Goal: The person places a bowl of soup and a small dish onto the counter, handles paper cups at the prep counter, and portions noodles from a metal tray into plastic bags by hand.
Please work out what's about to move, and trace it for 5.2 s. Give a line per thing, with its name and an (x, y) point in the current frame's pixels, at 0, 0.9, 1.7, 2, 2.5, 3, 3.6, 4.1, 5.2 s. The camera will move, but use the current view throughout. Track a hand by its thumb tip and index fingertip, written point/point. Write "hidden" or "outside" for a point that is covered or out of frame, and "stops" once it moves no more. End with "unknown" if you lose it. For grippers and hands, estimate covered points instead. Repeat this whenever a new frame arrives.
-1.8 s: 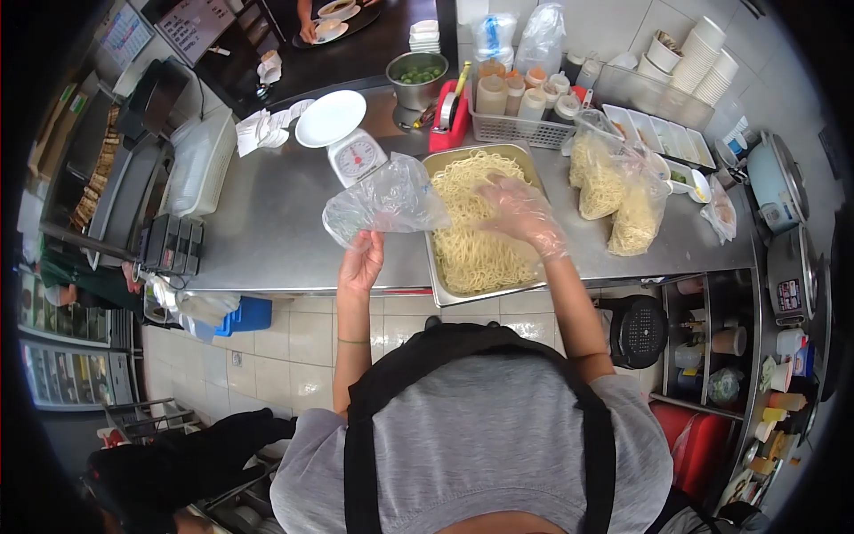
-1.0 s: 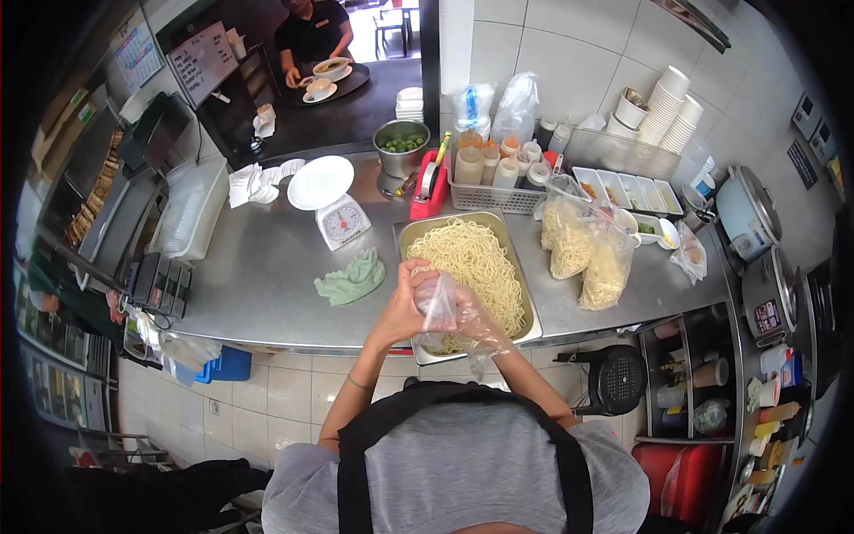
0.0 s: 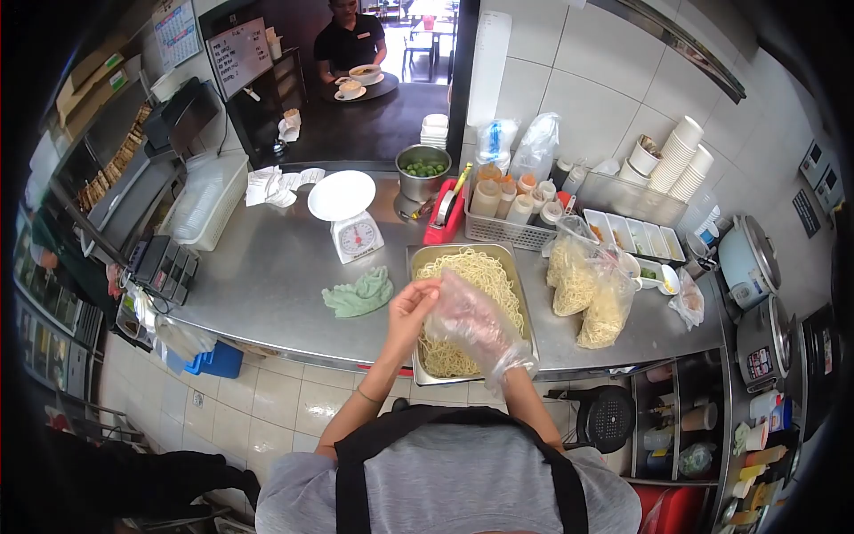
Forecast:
clear plastic bag: (467, 315) (449, 296) (375, 266) (371, 273) (381, 291) (377, 296) (393, 319) (407, 320) (399, 301)
handful of yellow noodles: hidden hidden hidden (475, 286) (485, 265) (473, 323) (534, 222) (520, 221) (477, 289)
left hand: (430, 293)/(437, 283) (449, 307)/(449, 285) (359, 313)/(354, 272) (349, 317)/(355, 287) (360, 322)/(359, 289) (353, 326)/(352, 291) (351, 338)/(360, 306) (362, 348)/(377, 306) (363, 327)/(370, 293)
right hand: (458, 320)/(453, 292) (473, 355)/(474, 310) (466, 332)/(459, 311) (497, 282)/(495, 257) (500, 256)/(495, 240) (481, 332)/(478, 303) (571, 175)/(574, 144) (643, 189)/(647, 154) (476, 296)/(479, 262)

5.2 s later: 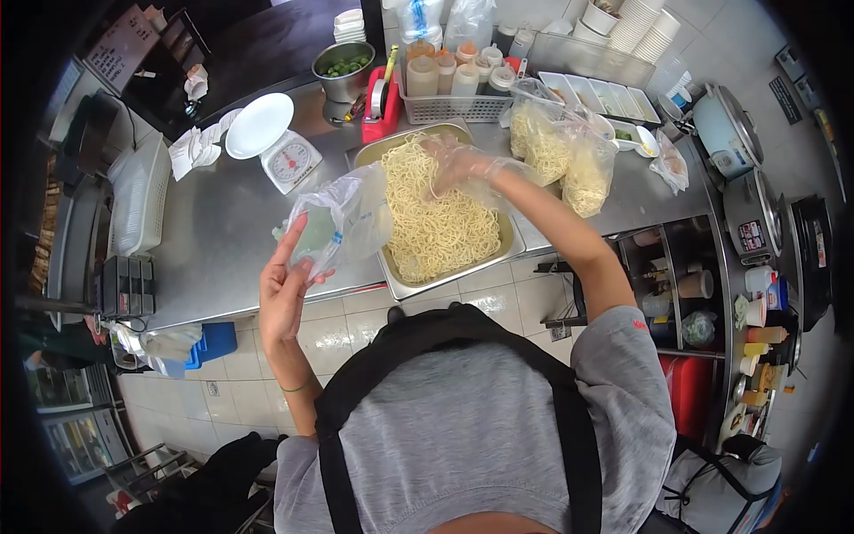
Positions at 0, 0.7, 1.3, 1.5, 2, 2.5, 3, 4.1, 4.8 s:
clear plastic bag: (340, 218) (361, 241) (345, 184) (357, 149) (375, 146) (391, 172) (382, 167) (394, 174) (379, 185)
handful of yellow noodles: (434, 176) (482, 60) (485, 40) (487, 33) (430, 179) (388, 175) (382, 178) (396, 184) (380, 205)
left hand: (308, 264)/(304, 221) (321, 289)/(320, 236) (331, 215)/(321, 168) (345, 179)/(336, 129) (394, 198)/(414, 149) (408, 217)/(414, 164) (389, 166)/(372, 124) (393, 157)/(382, 119) (397, 183)/(396, 136)
right hand: (435, 185)/(430, 146) (523, 28)/outside (583, 14)/outside (497, 64)/(463, 10) (432, 170)/(417, 156) (402, 173)/(393, 168) (399, 196)/(411, 124) (438, 155)/(439, 128) (386, 184)/(384, 180)

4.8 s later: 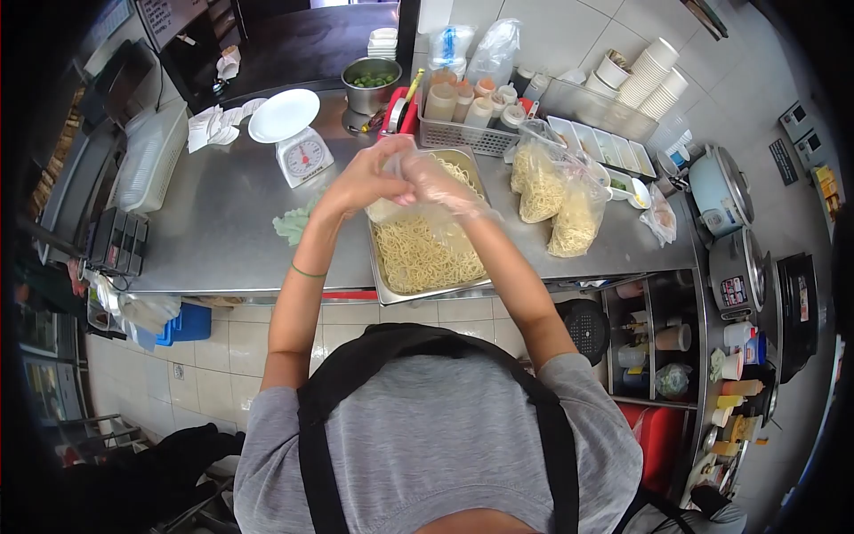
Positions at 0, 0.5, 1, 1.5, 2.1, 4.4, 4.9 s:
clear plastic bag: (390, 187) (388, 163) (392, 179) (390, 181) (402, 186) hidden (426, 160)
handful of yellow noodles: (387, 206) (386, 182) (393, 196) (389, 199) (399, 199) hidden (418, 181)
left hand: (407, 187)/(412, 147) (403, 137)/(394, 100) (405, 162)/(395, 130) (397, 164)/(392, 126) (388, 178)/(399, 164) unknown
right hand: (394, 190)/(392, 187) (437, 216)/(422, 188) (482, 64)/(467, 81) (395, 144)/(396, 150) (463, 182)/(453, 165) unknown

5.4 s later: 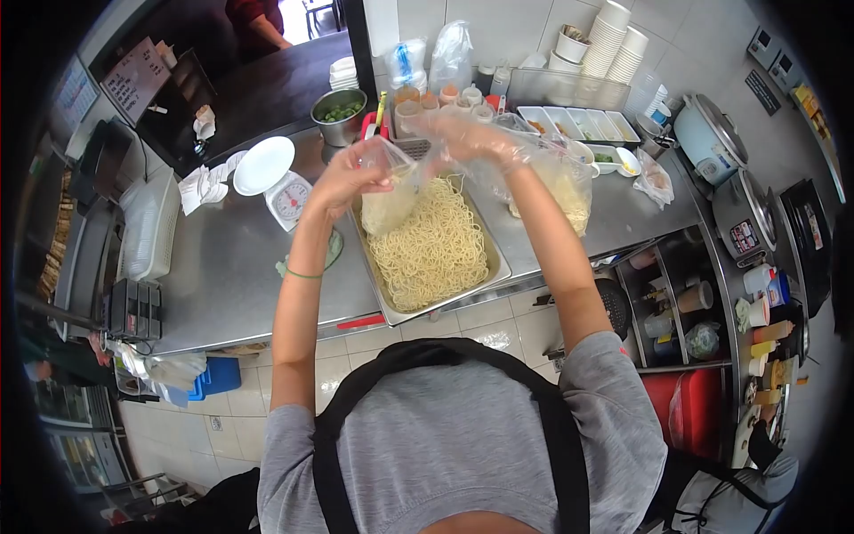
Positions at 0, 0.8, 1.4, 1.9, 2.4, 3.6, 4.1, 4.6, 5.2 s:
clear plastic bag: (388, 187) (356, 175) (372, 198) (378, 199) (378, 193) hidden (376, 198) (377, 198) (315, 154)
handful of yellow noodles: (386, 207) (354, 196) (372, 214) (378, 217) (376, 211) hidden (376, 215) (377, 214) (322, 167)
left hand: (387, 171)/(383, 143) (341, 148)/(343, 121) (368, 169)/(364, 145) (377, 186)/(369, 158) (373, 171)/(370, 146) unknown
right hand: (417, 166)/(402, 135) (430, 82)/(424, 104) (358, 123)/(356, 122) (386, 116)/(386, 116) (444, 175)/(409, 126) unknown

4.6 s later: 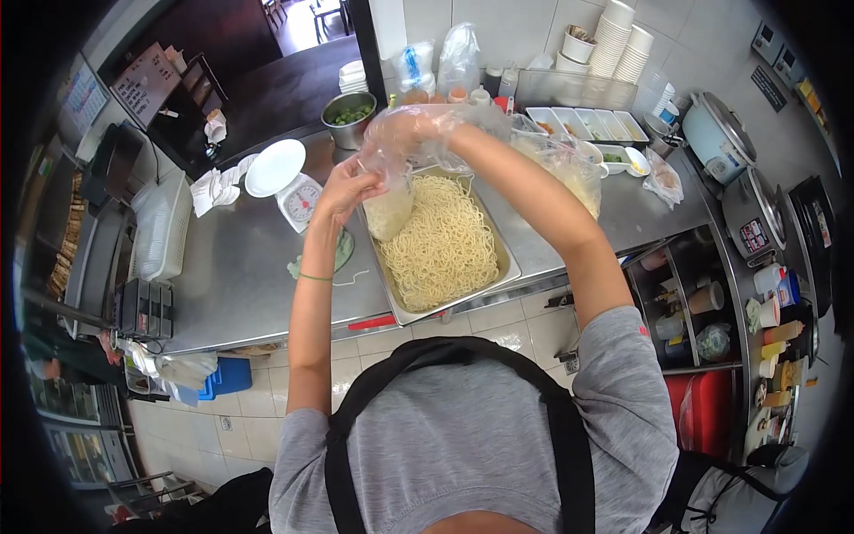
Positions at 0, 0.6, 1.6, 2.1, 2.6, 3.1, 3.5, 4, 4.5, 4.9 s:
clear plastic bag: (387, 198) (325, 155) (278, 159) (287, 158) (287, 158) (289, 158) (274, 160) (274, 146) (334, 161) (404, 182)
handful of yellow noodles: (387, 214) (332, 168) (266, 164) (280, 164) (280, 164) (283, 168) (261, 166) (277, 157) (335, 176) (401, 199)
left hand: (381, 177)/(378, 156) (282, 134)/(291, 109) (319, 182)/(316, 167) (342, 292)/(336, 288) (414, 251)/(410, 237) (298, 134)/(283, 131) (319, 140)/(307, 129) (266, 131)/(260, 111) unknown
right hand: (386, 168)/(371, 155) (420, 109)/(417, 92) (484, 192)/(480, 178) (469, 216)/(469, 206) (435, 294)/(453, 282) (465, 237)/(457, 229) (464, 179)/(451, 172) (490, 82)/(476, 70) unknown

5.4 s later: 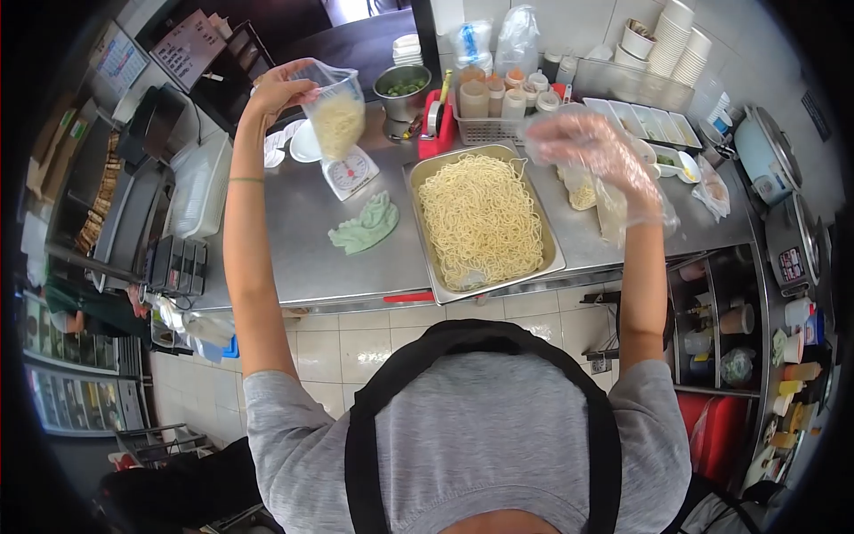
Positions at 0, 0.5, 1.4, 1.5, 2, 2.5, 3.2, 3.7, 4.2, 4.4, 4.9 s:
clear plastic bag: (334, 112) (328, 123) (334, 111) (358, 116) (445, 191) (460, 191) (306, 117) (328, 129) (325, 130) (343, 102) (629, 189)
handful of yellow noodles: (338, 125) (324, 134) (338, 122) (361, 127) (444, 206) (456, 205) (304, 128) (324, 138) (321, 138) (341, 113) (625, 201)
left hand: (313, 86)/(316, 65) (342, 112)/(342, 86) (317, 92)/(308, 77) (331, 95)/(325, 77) (426, 175)/(429, 137) (443, 174)/(449, 143) (301, 91)/(299, 72) (348, 114)/(349, 91) (330, 112)/(330, 90) (329, 82)/(329, 64) (602, 157)/(613, 140)
right hand: (542, 152)/(534, 132) (524, 236)/(539, 219) (522, 221)/(523, 215) (528, 190)/(530, 187) (526, 23)/(523, 20) (443, 117)/(438, 111) (553, 162)/(542, 155) (542, 197)/(533, 191) (574, 209)/(565, 201) (628, 232)/(619, 225) (662, 281)/(655, 273)

